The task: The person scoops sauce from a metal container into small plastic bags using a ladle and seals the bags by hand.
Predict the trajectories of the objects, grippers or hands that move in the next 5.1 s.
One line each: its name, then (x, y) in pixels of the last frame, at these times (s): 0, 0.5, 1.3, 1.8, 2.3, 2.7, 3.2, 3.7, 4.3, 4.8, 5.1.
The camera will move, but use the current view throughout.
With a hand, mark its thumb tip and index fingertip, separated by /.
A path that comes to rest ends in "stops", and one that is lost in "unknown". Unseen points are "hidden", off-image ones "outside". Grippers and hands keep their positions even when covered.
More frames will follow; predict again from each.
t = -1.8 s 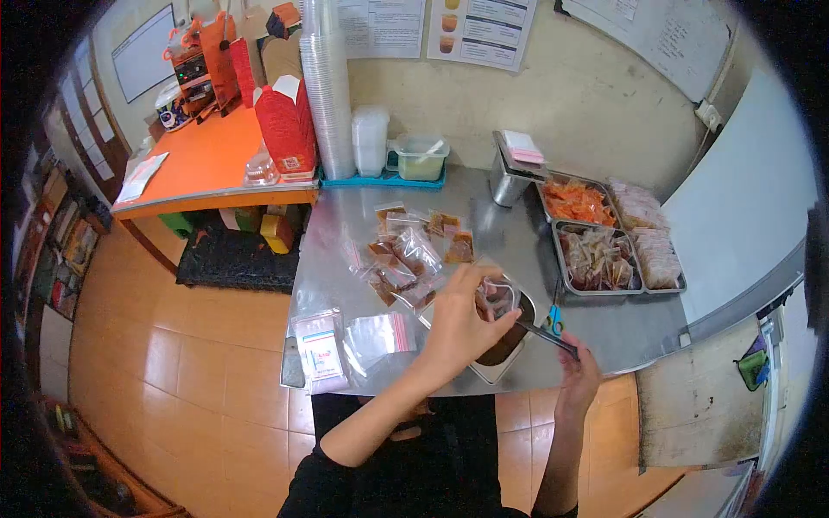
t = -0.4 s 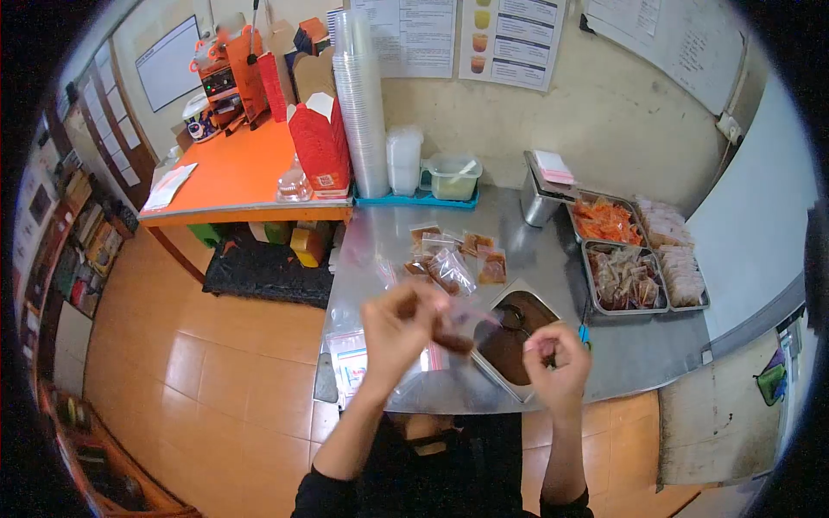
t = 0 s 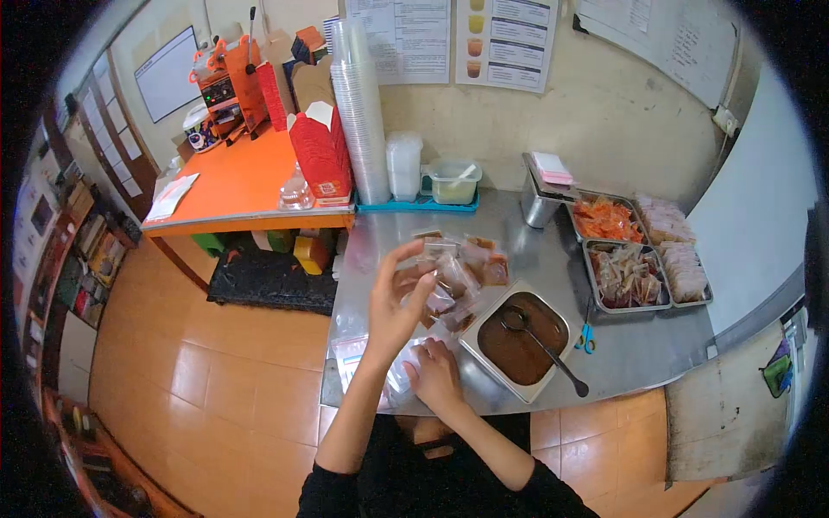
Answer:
black-handled ladle: (543, 347) (543, 347) (543, 347) (543, 347) (543, 347) (543, 347) (543, 347) (543, 347) (543, 347) (552, 340) (531, 369)
small clear zip bag: hidden (395, 366) (396, 377) (396, 384) (394, 386) (409, 393) (427, 401) (432, 393) (451, 386) (441, 375) (436, 373)
left hand: (434, 276)/(420, 243) (376, 350)/(381, 345) (395, 361)/(397, 352) (396, 364)/(392, 365) (387, 360)/(399, 366) (403, 381)/(405, 381) (427, 395)/(422, 393) (445, 401)/(436, 357) (466, 395)/(460, 360) (459, 384)/(445, 352) (457, 378)/(433, 345)
right hand: (411, 359)/(414, 351) (411, 355)/(418, 351) (422, 351)/(423, 348) (424, 347)/(424, 346) (398, 395)/(393, 383) (421, 393)/(423, 390) (433, 396)/(441, 395) (458, 373)/(458, 366) (520, 369)/(532, 356) (585, 352)/(578, 351) (553, 383)/(551, 376)

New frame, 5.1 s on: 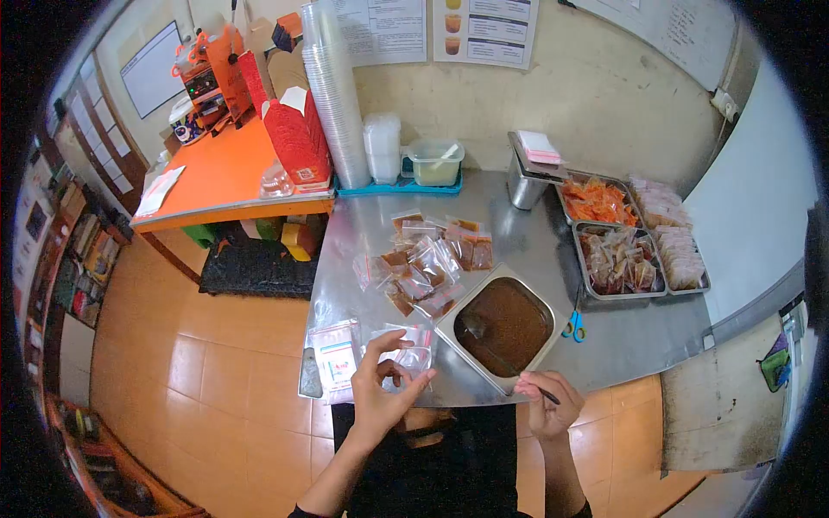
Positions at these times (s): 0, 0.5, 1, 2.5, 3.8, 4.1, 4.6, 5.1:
black-handled ladle: (508, 363) (532, 342) (554, 343) (559, 345) (489, 345) stops
small clear zip bag: (407, 364) (406, 335) (469, 286) (510, 314) (503, 363) (489, 347) (403, 279) hidden
left hand: (430, 370)/(404, 335) (426, 340)/(411, 338) (490, 297)/(467, 242) (530, 324)/(516, 279) (494, 343)/(493, 346) (470, 315)/(472, 322) (423, 287)/(412, 250) (356, 343)/(374, 346)
right hand: (532, 378)/(531, 369) (584, 353)/(572, 351) (607, 362)/(594, 359) (612, 356)/(604, 347) (501, 348)/(508, 343) (516, 344)/(523, 343) (388, 350)/(389, 346) (368, 369)/(356, 364)

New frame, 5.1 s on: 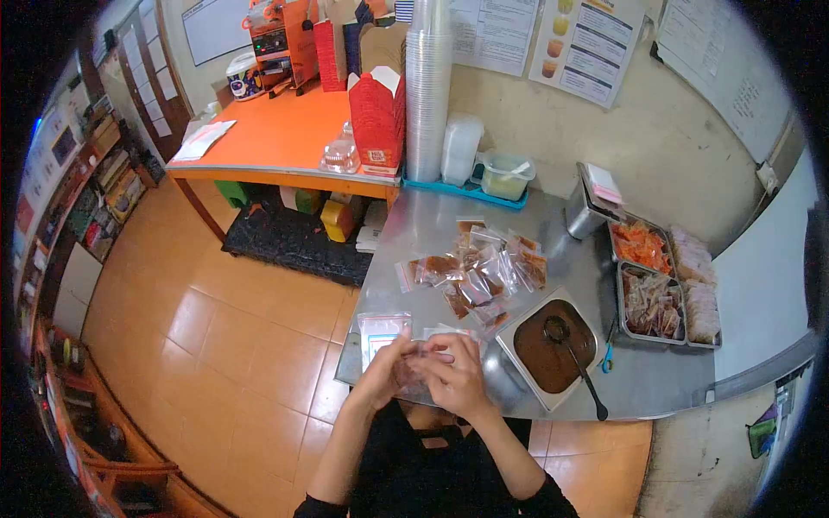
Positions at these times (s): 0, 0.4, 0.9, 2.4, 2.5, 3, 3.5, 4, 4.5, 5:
small clear zip bag: (417, 369) (440, 393) (443, 408) (460, 414) (459, 414) (457, 404) (456, 392) (449, 400) (449, 386) (488, 403)
left hand: (417, 338)/(430, 343) (436, 359)/(440, 353) (445, 392)/(456, 384) (470, 402)/(456, 407) (469, 404)/(457, 409) (460, 397)/(454, 404) (436, 392)/(423, 395) (450, 403)/(438, 407) (442, 392)/(433, 348) (489, 416)/(498, 372)
right hand: (426, 366)/(417, 359) (448, 368)/(452, 367) (455, 400)/(461, 396) (469, 409)/(469, 408) (466, 411)/(466, 409) (460, 408)/(464, 408) (479, 389)/(490, 391) (450, 410)/(460, 405) (472, 377)/(477, 376) (504, 392)/(508, 391)

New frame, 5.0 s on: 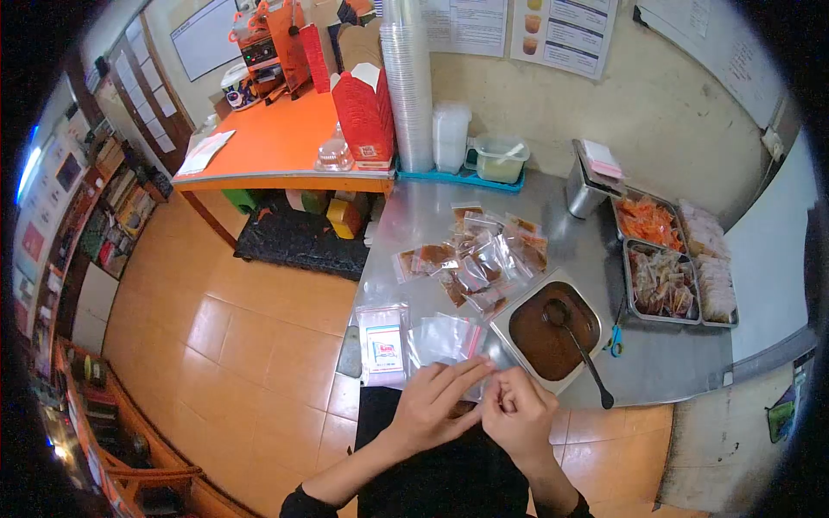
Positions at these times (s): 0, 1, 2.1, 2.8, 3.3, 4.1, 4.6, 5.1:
black-handled ladle: (580, 348) (591, 351) (607, 340) (602, 348) (643, 302) (669, 317) (676, 325) (651, 345)
small clear zip bag: (477, 392) (464, 363) (495, 295) (493, 296) (531, 273) (589, 308) stops
left hand: (481, 406)/(486, 360) (486, 376)/(467, 342) (505, 312)/(493, 270) (507, 307)/(491, 271) (545, 288)/(537, 242) (601, 317)/(596, 264) stops
right hand: (494, 380)/(497, 379) (618, 365)/(613, 363) (650, 370)/(638, 361) (642, 376)/(632, 369) (689, 356)/(678, 348) (720, 365)/(706, 354) (729, 378)/(715, 363) (688, 410)/(683, 386)

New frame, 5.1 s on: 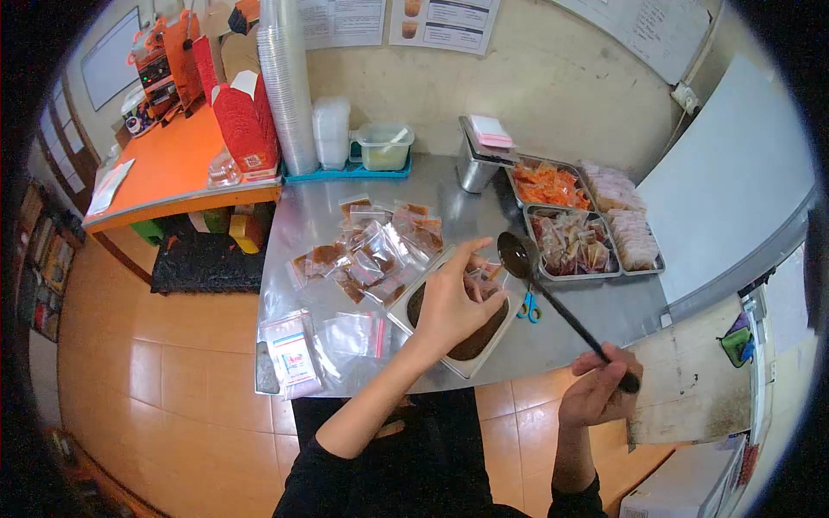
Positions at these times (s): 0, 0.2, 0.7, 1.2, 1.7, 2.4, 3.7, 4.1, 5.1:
black-handled ladle: (560, 308) (565, 282) (505, 323) (458, 327) stops
small clear zip bag: (483, 281) (480, 285) (451, 289) (464, 332) (436, 348) (354, 246) hidden hidden hidden
small clear zip bag: hidden hidden hidden hidden hidden hidden (324, 359) (351, 377) (387, 364)
left hand: (502, 292)/(488, 238) (493, 294)/(480, 240) (465, 298)/(452, 257) (454, 319)/(448, 306) (415, 338)/(413, 334) (374, 238)/(354, 200) (327, 343)/(315, 326) (340, 358)/(332, 359) (392, 373)/(383, 333)
right hand: (618, 368)/(607, 344) (632, 329)/(613, 319) (554, 334)/(554, 320) (479, 325)/(489, 317) (429, 338)/(437, 332) (352, 347)/(357, 343) (341, 366)/(345, 362) (363, 358)/(371, 358) (417, 354)/(430, 341)

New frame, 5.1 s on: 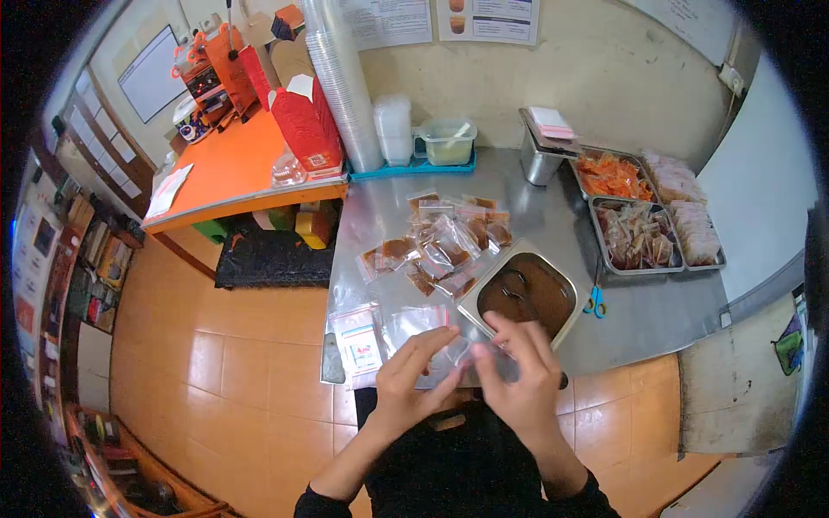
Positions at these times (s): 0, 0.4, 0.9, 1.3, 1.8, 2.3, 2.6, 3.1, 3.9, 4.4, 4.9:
black-handled ladle: (525, 310) (525, 310) (546, 322) (540, 336) (565, 319) (603, 291) (610, 295) (644, 291) (642, 288) (581, 318) (547, 300)
small clear zip bag: (456, 355) (434, 341) (430, 338) (426, 335) (430, 313) (494, 253) (512, 260) (556, 275) (556, 280) (528, 289) (537, 329)
left hand: (459, 365)/(453, 325) (457, 353)/(436, 316) (455, 350)/(432, 312) (450, 345)/(426, 308) (453, 325)/(428, 285) (511, 269)/(493, 228) (530, 273)/(513, 230) (573, 285)/(558, 233) (575, 292)/(559, 241) (548, 301)/(525, 266) (526, 315)/(516, 302)
right hand: (485, 346)/(499, 334) (554, 345)/(565, 338) (559, 350)/(564, 336) (564, 350)/(561, 343) (610, 333)/(597, 327) (655, 331)/(643, 322) (661, 336)/(649, 327) (702, 338)/(687, 320) (700, 344)/(687, 325) (622, 324)/(619, 312) (556, 322)/(566, 316)

